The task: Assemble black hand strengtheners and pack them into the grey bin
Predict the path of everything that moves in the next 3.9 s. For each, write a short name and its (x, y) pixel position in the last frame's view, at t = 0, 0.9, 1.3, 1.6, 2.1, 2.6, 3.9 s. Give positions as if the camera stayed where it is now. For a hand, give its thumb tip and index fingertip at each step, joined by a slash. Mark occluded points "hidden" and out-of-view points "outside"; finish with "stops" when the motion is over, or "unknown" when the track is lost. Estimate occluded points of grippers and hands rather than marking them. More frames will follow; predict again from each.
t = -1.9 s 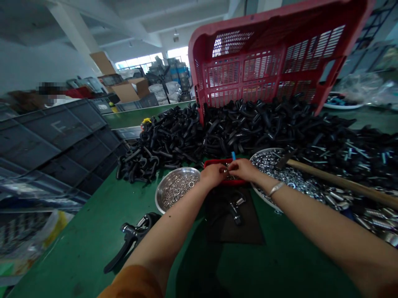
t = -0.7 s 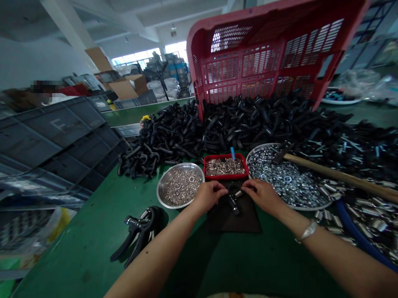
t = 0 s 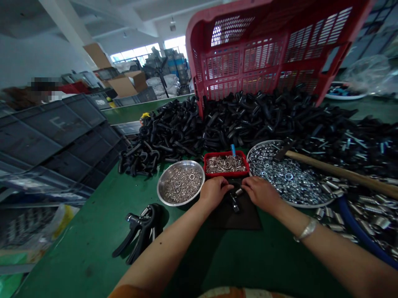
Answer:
black hand strengthener: (233, 200) (233, 202) (234, 197) (231, 191) (232, 196) (232, 196) (228, 196)
blue-handled pick tool: (234, 152) (234, 152) (234, 152) (234, 152) (234, 152) (231, 150) (247, 179)
left hand: (232, 186)/(227, 186) (240, 215)/(230, 190) (241, 195)/(230, 198) (235, 189)/(229, 195) (228, 189)/(222, 178) (227, 188)/(225, 177) (223, 189)/(223, 177)
right hand: (243, 186)/(243, 187) (252, 198)/(241, 188) (247, 196)/(242, 190) (245, 189)/(242, 189) (240, 188)/(245, 189) (233, 154)/(234, 150) (238, 183)/(242, 181)

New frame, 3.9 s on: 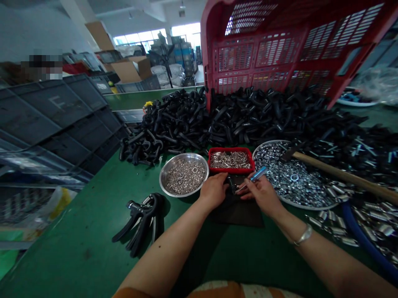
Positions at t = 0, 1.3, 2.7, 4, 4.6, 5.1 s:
black hand strengthener: (232, 191) (222, 204) (222, 204) (235, 192) stops
blue-handled pick tool: (255, 176) (227, 152) stops
left hand: (227, 184)/(228, 173) (188, 171)/(187, 171) (229, 185)/(229, 185) (227, 183)/(228, 181) (226, 184)/(226, 183) (226, 185)/(226, 184)

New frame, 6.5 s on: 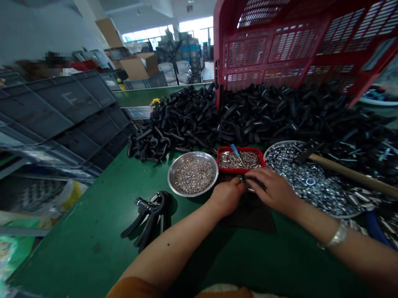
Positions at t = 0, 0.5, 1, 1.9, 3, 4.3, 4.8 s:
black hand strengthener: (246, 191) (245, 200) (248, 199) (231, 205) (231, 205) (249, 195) (254, 195)
left hand: (241, 192)/(242, 190) (243, 198)/(241, 194) (243, 199)/(241, 190) (202, 167)/(201, 167) unknown

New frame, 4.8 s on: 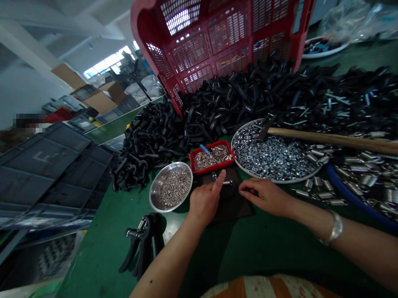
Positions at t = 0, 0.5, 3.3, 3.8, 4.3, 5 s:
black hand strengthener: (223, 188) (221, 189) (212, 197) (120, 251) (133, 240) (140, 236)
wooden-handled hammer: (318, 139) (324, 139) (265, 196) (277, 170) (290, 144) (317, 155)
left hand: (217, 190)/(222, 171) (217, 196)/(218, 183) (220, 209)/(206, 184) (131, 256)/(116, 246) (141, 242)/(131, 226) (183, 249)/(184, 226)
right hand: (243, 192)/(240, 194) (295, 153)/(293, 146) (295, 225)/(272, 203) unknown

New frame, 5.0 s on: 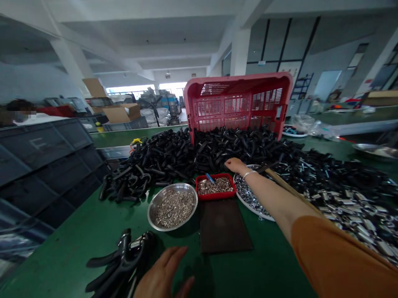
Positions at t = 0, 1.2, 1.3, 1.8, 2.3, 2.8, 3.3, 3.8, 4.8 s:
black plastic strengthener handle: hidden (235, 195) (237, 207) (231, 209) (236, 211) (264, 200) (250, 190) (265, 207) (261, 210)
steel coil spring: hidden hidden hidden hidden hidden (283, 250) (281, 219) (281, 205) (285, 205)
left hand: (184, 274)/(185, 247) (241, 205)/(233, 193) (242, 205)/(240, 204) (241, 210)/(235, 211) (245, 210)/(242, 210) (261, 200)/(260, 199) (255, 193)/(256, 192) (262, 208)/(262, 205) (266, 216)/(264, 210)
right hand: (227, 166)/(227, 163) (241, 193)/(236, 184) (257, 198)/(254, 195) (323, 199)/(327, 198) (315, 194)/(311, 191) (283, 254)/(276, 248) (281, 215)/(274, 211) (282, 202)/(279, 198) (287, 203)/(283, 197)

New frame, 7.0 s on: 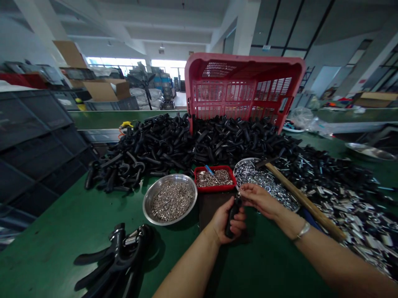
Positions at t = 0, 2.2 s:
wooden-handled hammer: (297, 193) (294, 184)
steel coil spring: (239, 195) (228, 191)
left hand: (233, 196)/(241, 209) (233, 195)/(234, 196)
right hand: (242, 191)/(241, 189) (279, 177)/(274, 180)

